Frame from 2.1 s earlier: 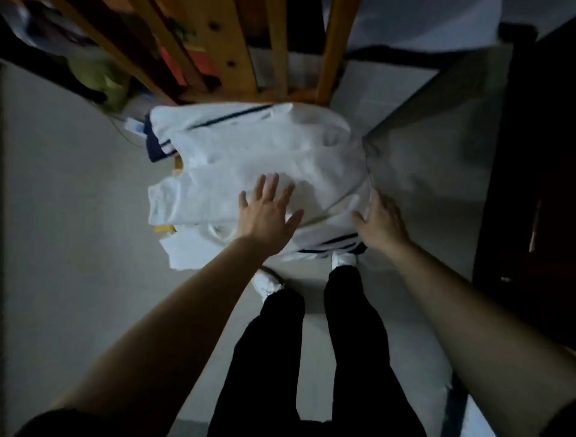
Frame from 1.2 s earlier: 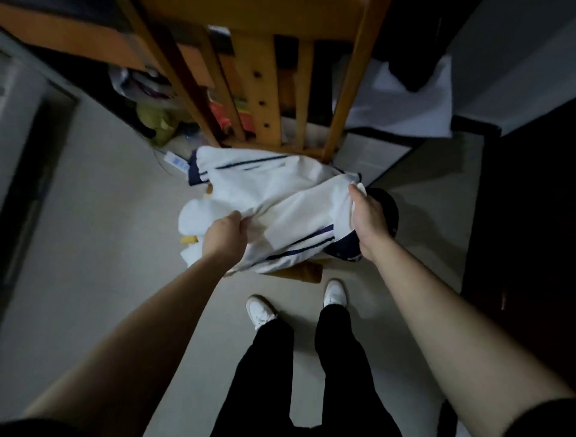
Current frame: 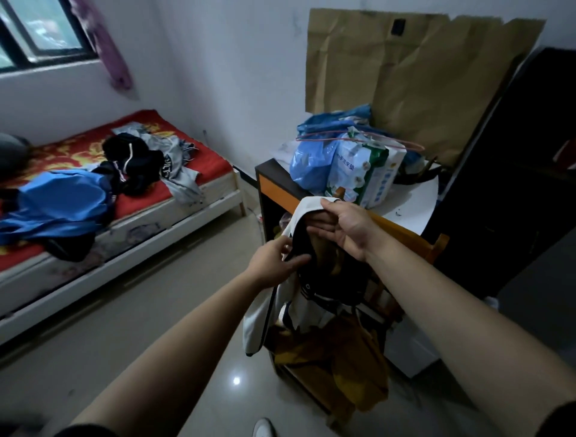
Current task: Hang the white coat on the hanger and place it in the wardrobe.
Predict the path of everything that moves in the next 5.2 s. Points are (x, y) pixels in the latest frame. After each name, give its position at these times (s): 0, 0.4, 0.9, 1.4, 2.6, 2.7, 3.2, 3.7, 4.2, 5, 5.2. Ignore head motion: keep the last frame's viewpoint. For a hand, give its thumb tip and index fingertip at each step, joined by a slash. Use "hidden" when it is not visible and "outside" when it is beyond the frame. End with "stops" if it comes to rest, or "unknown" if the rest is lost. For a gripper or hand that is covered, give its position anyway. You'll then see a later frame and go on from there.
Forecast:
white coat with navy collar: (297, 284) (273, 286) (121, 352) outside outside outside hidden hidden outside outside outside
left hand: (306, 257)/(296, 249) (212, 239)/(216, 248) outside outside unknown
right hand: (321, 201)/(311, 205) (272, 227)/(282, 235) (157, 269)/(160, 278) outside/(1, 305) outside outside unknown

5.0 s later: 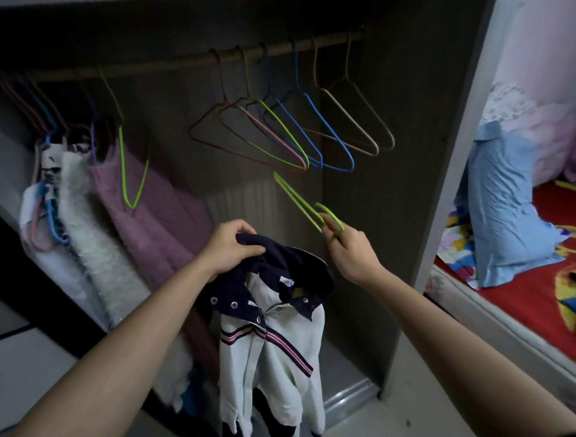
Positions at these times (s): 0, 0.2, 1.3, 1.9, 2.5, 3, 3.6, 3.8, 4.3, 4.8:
white coat with navy collar: (270, 338) (270, 349) (308, 339) (273, 351) (288, 316) (297, 313) (282, 329) (275, 328) (270, 324) (265, 324)
lime green hanger: (311, 212) (328, 281) (373, 294) (350, 316) (314, 293) (339, 289) (315, 263) (300, 261) (286, 250) (274, 247)
left hand: (265, 250)/(257, 240) (269, 255)/(264, 246) (268, 252)/(267, 271) (266, 243)/(263, 252) (264, 253)/(267, 246) (294, 236)/(289, 215) (289, 228)/(274, 241) (294, 230)/(287, 237) (284, 212)/(281, 220) (273, 208)/(260, 222)
right hand: (322, 228)/(317, 220) (295, 287)/(311, 270) (349, 269)/(363, 282) (336, 282)/(333, 299) (314, 245)/(304, 262) (334, 244)/(328, 263) (353, 240)/(351, 264) (331, 239)/(327, 259) (379, 249)/(364, 271) (341, 277)/(340, 286)

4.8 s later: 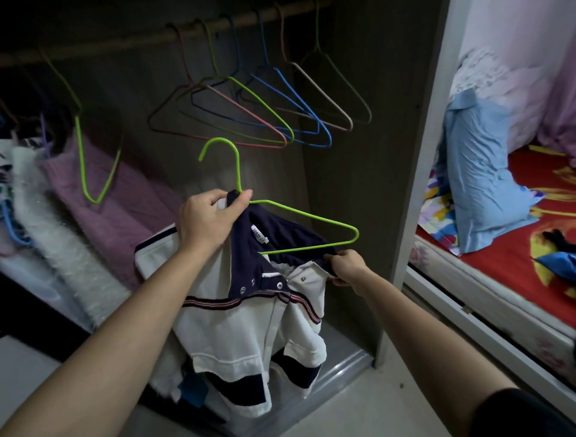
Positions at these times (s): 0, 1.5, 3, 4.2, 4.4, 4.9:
white coat with navy collar: (252, 306) (287, 309) (299, 282) (200, 180) (193, 195) (189, 200)
lime green hanger: (252, 230) (281, 243) (278, 198) (134, 75) (134, 98) (132, 94)
left hand: (248, 190)/(237, 205) (272, 225)/(279, 233) (237, 181)/(236, 188) (81, 88)/(57, 31) (78, 95)/(60, 38) (84, 71)/(66, 45)
right hand: (325, 254)/(325, 263) (331, 232)/(335, 233) (305, 183)/(304, 174) (141, 76)/(140, 85) (146, 106)/(142, 113) (173, 89)/(185, 105)

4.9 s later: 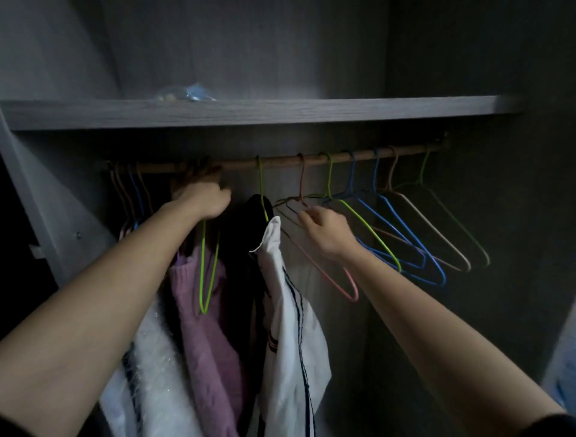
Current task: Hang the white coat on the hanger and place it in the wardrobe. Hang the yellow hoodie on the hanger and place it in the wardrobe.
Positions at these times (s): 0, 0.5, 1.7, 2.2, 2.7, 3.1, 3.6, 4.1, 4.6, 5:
left hand: (227, 186)/(218, 164) (377, 288)/(366, 247) unknown
right hand: (299, 212)/(302, 224) (459, 320)/(476, 287) unknown

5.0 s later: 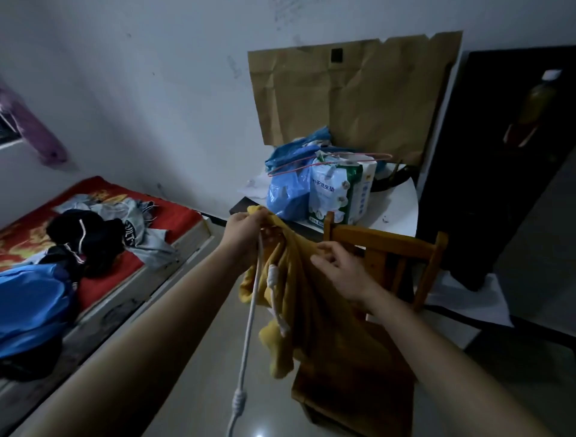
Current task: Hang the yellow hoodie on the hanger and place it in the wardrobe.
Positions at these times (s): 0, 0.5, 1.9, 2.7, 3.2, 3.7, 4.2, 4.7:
yellow hoodie: (301, 297) (182, 340) (5, 428) outside hidden hidden hidden hidden
left hand: (268, 217)/(272, 222) (142, 250)/(142, 253) outside unknown
right hand: (310, 255)/(314, 246) (178, 286)/(182, 286) outside/(32, 386) outside unknown

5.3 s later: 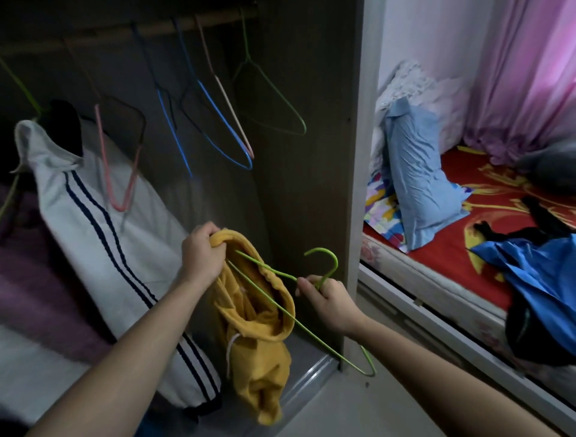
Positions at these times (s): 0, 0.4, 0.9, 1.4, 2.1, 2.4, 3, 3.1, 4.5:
yellow hoodie: (254, 324) (248, 313) (251, 303) (246, 326) (265, 287) (272, 281) (276, 267) (280, 275) (283, 265)
lime green hanger: (301, 302) (306, 291) (311, 306) (306, 294) (301, 289) (307, 271) (332, 253) (342, 251) (318, 212)
left hand: (221, 240)/(225, 242) (230, 243)/(211, 237) (213, 226)/(216, 235) (203, 223)/(206, 233) (231, 214)/(235, 225) (236, 222)/(239, 217) (263, 210)/(264, 201) (275, 214)/(276, 209) (277, 204)/(268, 195)
right hand: (303, 276)/(298, 293) (305, 252)/(296, 270) (300, 270)/(296, 293) (304, 262)/(300, 285) (283, 246)/(278, 262) (296, 218)/(289, 235) (326, 209)/(333, 233) (335, 205)/(343, 230) (317, 273)/(320, 278)

